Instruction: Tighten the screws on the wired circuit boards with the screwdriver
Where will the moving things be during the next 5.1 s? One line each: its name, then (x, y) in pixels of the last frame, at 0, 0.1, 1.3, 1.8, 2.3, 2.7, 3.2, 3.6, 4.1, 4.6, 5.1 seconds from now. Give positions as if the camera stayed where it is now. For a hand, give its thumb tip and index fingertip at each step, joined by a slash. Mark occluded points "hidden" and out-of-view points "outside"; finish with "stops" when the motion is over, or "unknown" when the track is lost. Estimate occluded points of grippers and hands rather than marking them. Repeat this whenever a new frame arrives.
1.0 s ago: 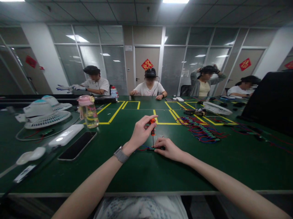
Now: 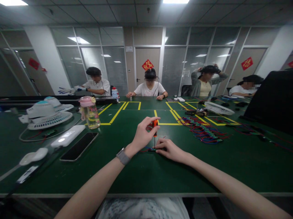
left hand: (159, 127)/(161, 119) (160, 127)/(162, 121) (156, 123)/(158, 119) (156, 123)/(158, 120) (154, 122)/(158, 117) stops

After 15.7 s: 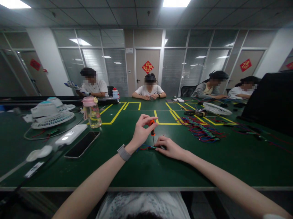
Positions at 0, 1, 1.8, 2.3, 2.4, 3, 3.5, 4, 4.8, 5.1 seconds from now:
left hand: (156, 123)/(157, 118) (153, 121)/(157, 116) (156, 122)/(156, 117) (155, 121)/(156, 117) (152, 119)/(156, 116) (151, 119)/(155, 114) (150, 119)/(155, 114) (152, 119)/(155, 113) (153, 120)/(156, 117) (154, 121)/(155, 116)

